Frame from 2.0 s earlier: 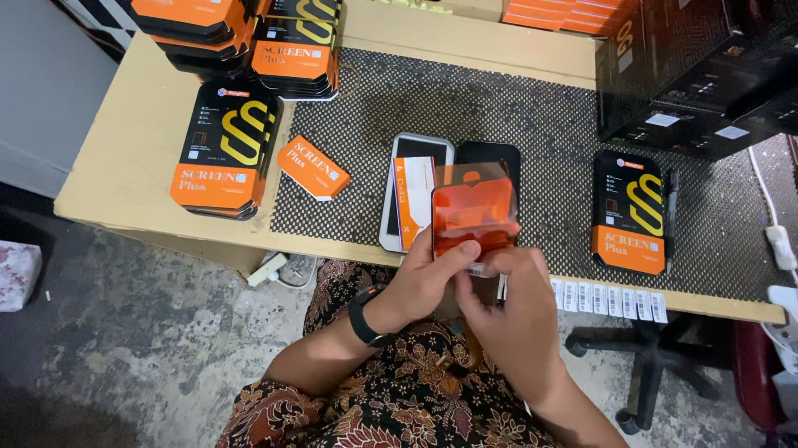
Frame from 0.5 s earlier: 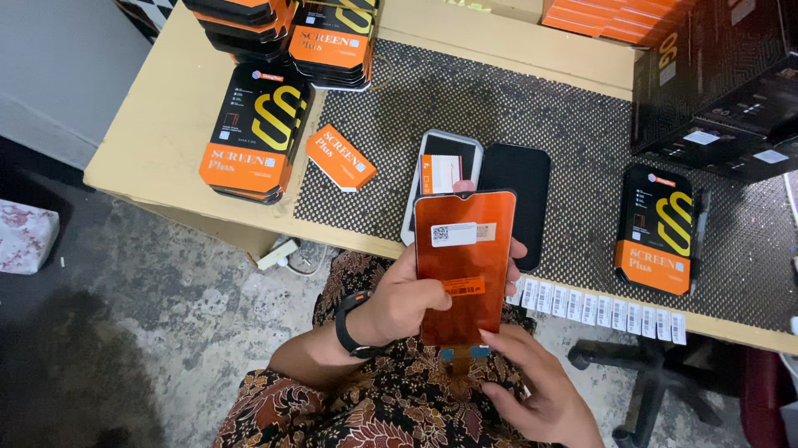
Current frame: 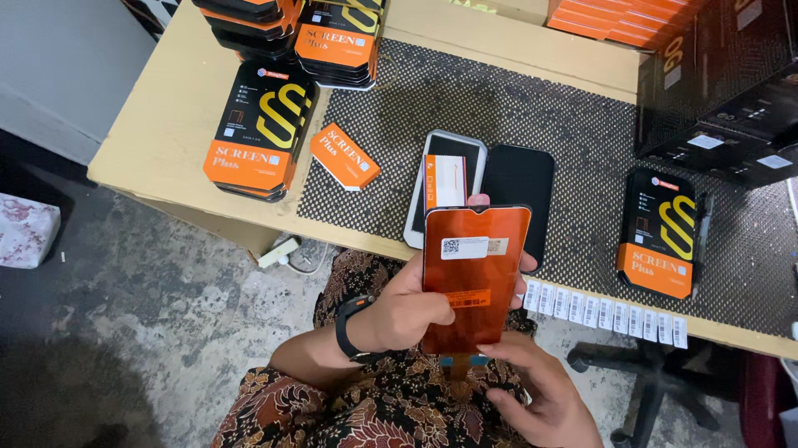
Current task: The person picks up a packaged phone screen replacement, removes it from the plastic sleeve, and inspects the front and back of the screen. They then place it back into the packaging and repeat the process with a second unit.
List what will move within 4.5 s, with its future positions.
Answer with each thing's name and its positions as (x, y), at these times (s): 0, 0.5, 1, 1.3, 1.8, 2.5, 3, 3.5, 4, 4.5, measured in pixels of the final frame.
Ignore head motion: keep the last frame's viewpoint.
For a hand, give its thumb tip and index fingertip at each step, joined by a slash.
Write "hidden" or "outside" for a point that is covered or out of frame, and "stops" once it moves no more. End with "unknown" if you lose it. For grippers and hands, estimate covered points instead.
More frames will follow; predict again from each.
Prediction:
phone screen with orange film: (471, 280) (474, 286) (475, 287) (477, 286) (478, 282) (469, 246) (466, 234) (467, 244) (446, 240) (400, 251)
left hand: (474, 307)/(491, 209) (470, 318)/(490, 219) (469, 322)/(491, 221) (464, 324)/(495, 220) (474, 315)/(518, 250) (474, 251)/(497, 185) (438, 224)/(485, 175) (443, 260)/(494, 234) (427, 258)/(471, 231) (379, 272)/(417, 241)
right hand: (489, 391)/(479, 350) (488, 392)/(480, 354) (488, 392)/(479, 355) (487, 392)/(478, 357) (492, 383)/(481, 353) (479, 336)/(472, 318) (473, 325)/(461, 310) (459, 331)/(457, 315) (447, 324)/(447, 319) (415, 327)/(414, 326)

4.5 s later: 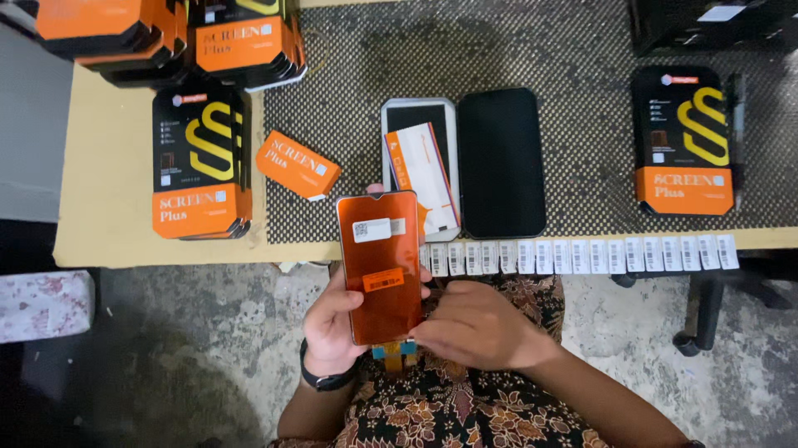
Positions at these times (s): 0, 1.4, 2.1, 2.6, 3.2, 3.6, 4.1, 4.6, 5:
phone screen with orange film: (380, 266) (438, 267) (454, 297) (482, 289) (475, 306) (475, 311) (467, 321) (456, 312) (442, 262)
left hand: (361, 302)/(395, 252) (385, 302)/(459, 276) (455, 415)/(485, 303) (458, 406)/(469, 281) (452, 427)/(484, 293) (451, 428)/(476, 290) (427, 432)/(474, 292) (425, 396)/(474, 304) (404, 319)/(470, 242)
right hand: (420, 339)/(417, 341) (491, 327)/(478, 329) (549, 437)/(550, 416) (562, 378)/(562, 361) (519, 418)/(514, 339) (510, 422)/(508, 338) (487, 425)/(477, 382) (485, 434)/(481, 342) (487, 422)/(491, 396)

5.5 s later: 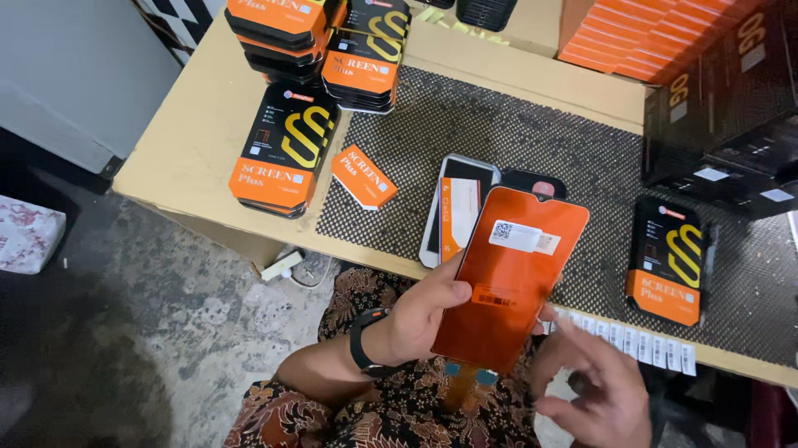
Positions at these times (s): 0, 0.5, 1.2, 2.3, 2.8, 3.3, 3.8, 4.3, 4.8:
phone screen with orange film: (509, 279) (559, 322) (526, 267) (599, 288) (604, 239) (545, 221) (548, 226) stops
white and orange card: (458, 217) (458, 217) (458, 217) (458, 217) (466, 215) (464, 213) (471, 213) (474, 199) (478, 191)
left hand: (471, 291)/(528, 264) (492, 302)/(538, 283) (461, 315)/(514, 222) (511, 290)/(531, 253) (457, 261)/(461, 223) (457, 259)/(451, 219) (451, 249)/(451, 222) (458, 257)/(459, 237) (468, 231)/(464, 232)
right hand: (539, 413)/(566, 322) (507, 414)/(514, 311) (501, 443)/(494, 362) (539, 312)/(532, 293) (569, 257)/(604, 204) (535, 240)/(561, 200) (523, 255)/(537, 223) (517, 279)/(533, 244) (523, 296)/(530, 255)

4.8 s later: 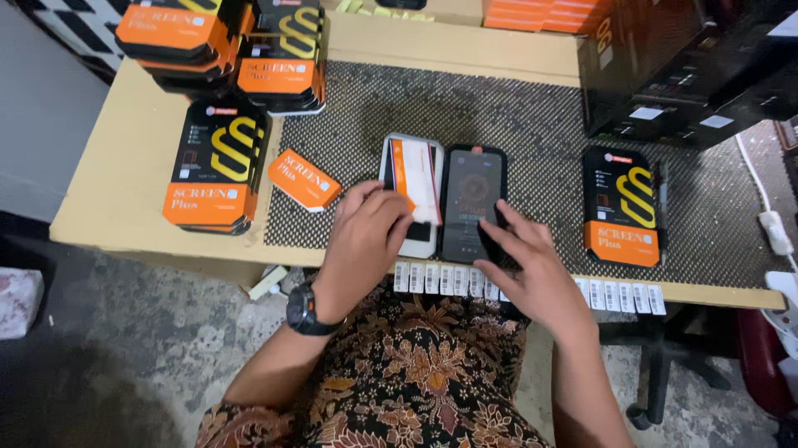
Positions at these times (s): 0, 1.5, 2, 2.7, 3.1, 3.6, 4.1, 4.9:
black and yellow tin case: (441, 200) (441, 200) (441, 201) (471, 203) (471, 201) (471, 206) (546, 201) (633, 193)
white and orange card: (415, 182) (449, 196) (471, 202) hidden hidden hidden hidden hidden
left hand: (411, 223)/(410, 224) (433, 276)/(433, 241) (413, 253)/(418, 215) (487, 277)/(497, 254) (482, 274)/(497, 251) (447, 271)/(456, 224) (504, 298)/(521, 233) (403, 264)/(411, 225)
right hand: (480, 276)/(480, 234) (438, 273)/(453, 238) (458, 286)/(475, 233) (494, 271)/(493, 231) (495, 268)/(492, 233) (503, 240)/(492, 216) (501, 261)/(540, 198) (584, 230)/(662, 186)

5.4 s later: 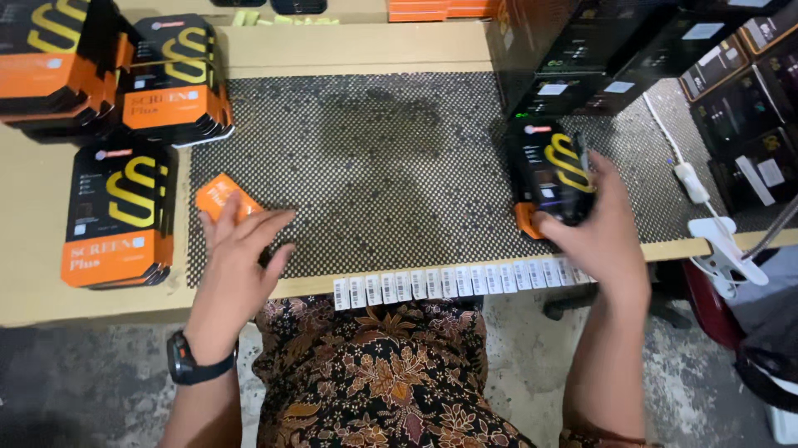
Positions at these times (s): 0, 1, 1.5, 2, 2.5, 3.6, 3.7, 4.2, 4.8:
black and yellow tin case: (554, 172) (531, 178) (516, 200) (509, 219) (525, 229) (547, 175) (543, 168) (537, 170) (547, 173)
orange Screen Plus sleeve: (227, 202) (422, 247) (429, 240) (434, 244) (456, 244) (543, 214) (546, 206) (538, 210) (549, 212)
black and yellow tin case: (117, 214) (117, 214) (117, 214) (117, 214) (117, 214) (117, 214) (117, 214) (111, 215) (154, 243)
orange Screen Plus sleeve: (108, 258) (108, 258) (108, 258) (108, 258) (108, 258) (108, 258) (108, 258) (112, 258) (140, 307)
left hand: (294, 251)/(291, 217) (446, 297)/(424, 201) (463, 273)/(422, 194) (463, 272)/(439, 199) (490, 292)/(467, 200) (287, 299)/(292, 271) (202, 291)/(193, 274) (161, 262)/(91, 244) (200, 319)/(114, 281)
right hand: (532, 228)/(588, 160) (520, 231)/(548, 230) (478, 244)/(494, 238) (463, 252)/(452, 273) (488, 267)/(488, 282) (533, 200)/(575, 171) (513, 213)/(568, 168) (510, 222)/(558, 169) (519, 224)/(564, 181)

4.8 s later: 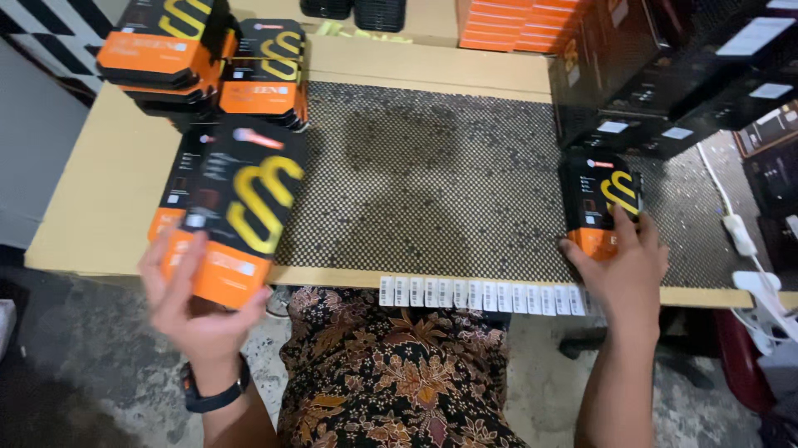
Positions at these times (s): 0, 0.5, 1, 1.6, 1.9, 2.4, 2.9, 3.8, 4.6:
orange Screen Plus sleeve: (597, 241) (614, 252) stops
black and yellow tin case: (236, 214) (473, 300) (496, 298) (558, 265) (491, 274) (455, 209) (443, 212) (410, 207) (408, 208)
orange Screen Plus sleeve: (214, 270) (416, 312) (426, 306) (297, 216) (303, 211) stops
left hand: (268, 289)/(205, 241) (428, 367)/(434, 291) (431, 356)/(446, 292) (332, 254)/(286, 178) (428, 359)/(438, 276) (470, 284)/(451, 224) (476, 281)/(444, 222) (367, 237)/(359, 183) (414, 272)/(412, 235)
right hand: (567, 248)/(616, 213) (572, 315)/(548, 271) (562, 301)/(547, 312) (605, 276)/(603, 242) (531, 241)/(529, 225) (474, 251)/(489, 210) (466, 279)/(483, 219) (457, 288)/(469, 229) (459, 204)/(460, 176)

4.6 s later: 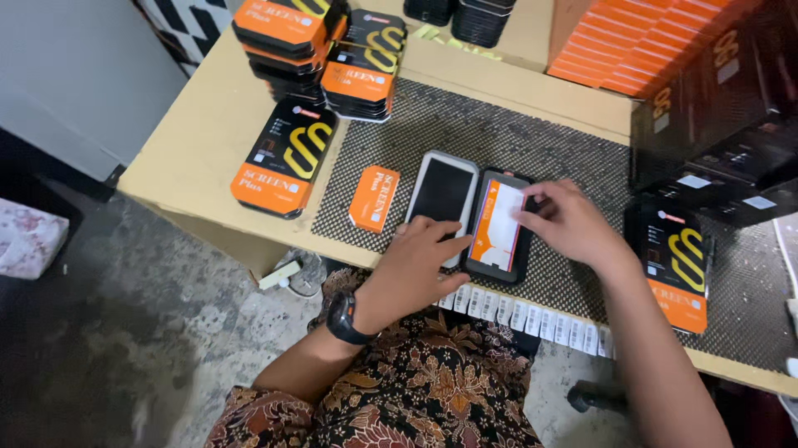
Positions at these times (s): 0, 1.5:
white and orange card: (499, 225) (475, 210)
left hand: (467, 280)/(471, 244) (461, 272)/(436, 198)
right hand: (520, 224)/(526, 199) (499, 194)/(501, 196)

